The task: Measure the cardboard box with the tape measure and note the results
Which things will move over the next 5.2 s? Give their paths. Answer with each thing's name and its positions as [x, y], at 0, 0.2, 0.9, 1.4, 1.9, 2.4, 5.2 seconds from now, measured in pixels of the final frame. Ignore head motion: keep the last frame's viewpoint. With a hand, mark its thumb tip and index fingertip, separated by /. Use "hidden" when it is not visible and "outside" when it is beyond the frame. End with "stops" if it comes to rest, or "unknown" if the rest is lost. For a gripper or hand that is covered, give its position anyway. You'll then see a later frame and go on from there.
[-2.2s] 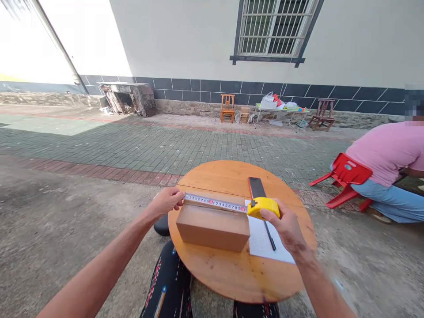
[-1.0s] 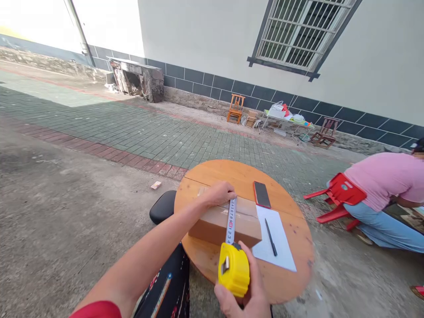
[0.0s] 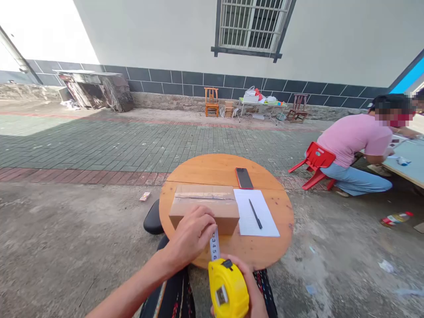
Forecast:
brown cardboard box: [205, 208] [205, 206] [210, 189] [212, 199] [210, 200] [210, 200] [209, 205]
yellow tape measure: [228, 288] [226, 271] [232, 254] [244, 253] [222, 266] [215, 247] [202, 188]
left hand: [214, 221]/[215, 230] [213, 220]/[214, 227] [216, 172]/[216, 169] [216, 197]/[216, 201] [213, 234]/[206, 239] [212, 177]/[203, 180] [177, 247]/[163, 230]

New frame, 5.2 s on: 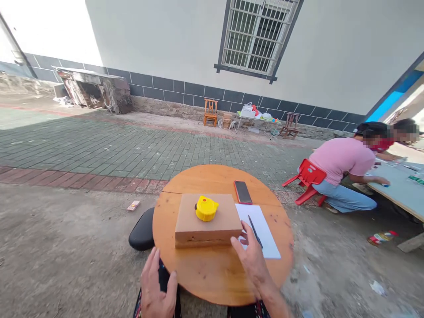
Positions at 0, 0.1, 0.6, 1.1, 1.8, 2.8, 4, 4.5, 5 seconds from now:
brown cardboard box: [208, 221] [201, 220] [189, 211] stops
black pen: [255, 231] [255, 231] [256, 230] [291, 255] [284, 247] [326, 270] [283, 264] [279, 262] [278, 262]
left hand: [171, 271]/[156, 250] [178, 251]/[160, 232] [178, 273]/[165, 251] [207, 310]/[215, 300] [244, 266]/[240, 243] [241, 260]/[244, 253] [250, 273]/[256, 261] stops
right hand: [236, 234]/[240, 219] [226, 241]/[232, 222] [259, 232]/[257, 231] [293, 253]/[283, 248] [284, 255]/[280, 244] [330, 266]/[315, 259] [267, 255]/[263, 257] stops

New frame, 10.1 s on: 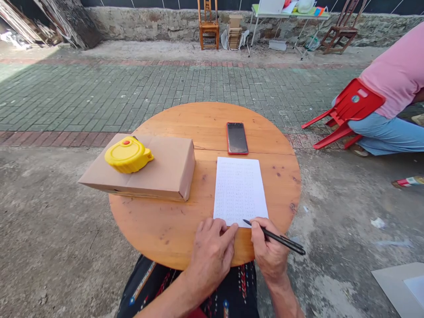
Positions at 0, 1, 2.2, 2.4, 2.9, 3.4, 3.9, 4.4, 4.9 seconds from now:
black pen: [274, 237] [282, 239] [274, 237] [274, 238] [283, 239] [247, 198] [230, 203] stops
left hand: [229, 236]/[239, 226] [228, 237]/[239, 226] [228, 237]/[238, 226] [227, 237]/[238, 226] [229, 237]/[239, 227] [228, 237]/[238, 229] [215, 235]/[219, 213] [215, 240]/[215, 216] [210, 255]/[216, 232]
right hand: [256, 222]/[250, 224] [260, 226]/[254, 227] [255, 223]/[250, 225] [255, 224]/[249, 226] [264, 223]/[261, 216] [248, 194]/[239, 187] [272, 211]/[262, 197] [267, 224]/[262, 207] [272, 223]/[265, 210]

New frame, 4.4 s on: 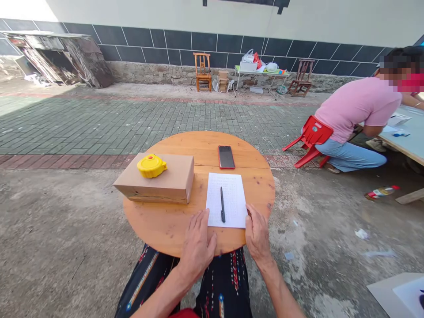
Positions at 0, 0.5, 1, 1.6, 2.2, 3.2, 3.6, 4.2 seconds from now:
brown cardboard box: [157, 179] [157, 179] [157, 179] [152, 185] [159, 209] [158, 200] stops
yellow tape measure: [152, 165] [152, 165] [152, 165] [148, 167] [210, 188] [166, 277] [190, 213] [209, 167]
left hand: [211, 233]/[210, 211] [207, 240]/[211, 220] [123, 246]/[122, 230] [125, 175]/[135, 169] [130, 233]/[129, 215] [129, 279]/[139, 281] [41, 225]/[59, 235] [119, 177]/[109, 189]
right hand: [249, 216]/[245, 205] [252, 214]/[248, 208] [223, 212]/[227, 203] [138, 174]/[147, 158] [210, 191]/[211, 178] outside/[159, 255] [190, 218]/[199, 198] [206, 168]/[212, 166]

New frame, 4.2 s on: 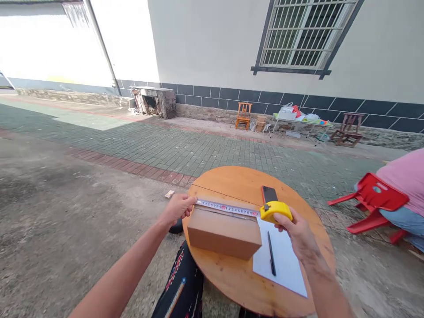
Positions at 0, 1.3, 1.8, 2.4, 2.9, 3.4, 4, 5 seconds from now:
brown cardboard box: [224, 228] [224, 228] [224, 228] [224, 228] [227, 216] [230, 196] [228, 200] [228, 200]
yellow tape measure: [276, 212] [234, 268] [228, 270] [243, 275] [246, 268] [238, 227] [236, 216] [241, 222]
left hand: [200, 199]/[190, 207] [229, 196]/[220, 197] [228, 199]/[220, 201] [230, 195]/[229, 202] [231, 224]/[233, 229] [228, 193]/[228, 199] [237, 179]/[235, 177] [237, 177]/[235, 178]
right hand: [275, 213]/[274, 211] [219, 270]/[240, 241] [210, 271]/[230, 240] [237, 275]/[256, 253] [243, 270]/[252, 251] [235, 226]/[243, 215] [231, 210]/[243, 202] [237, 223]/[246, 209]

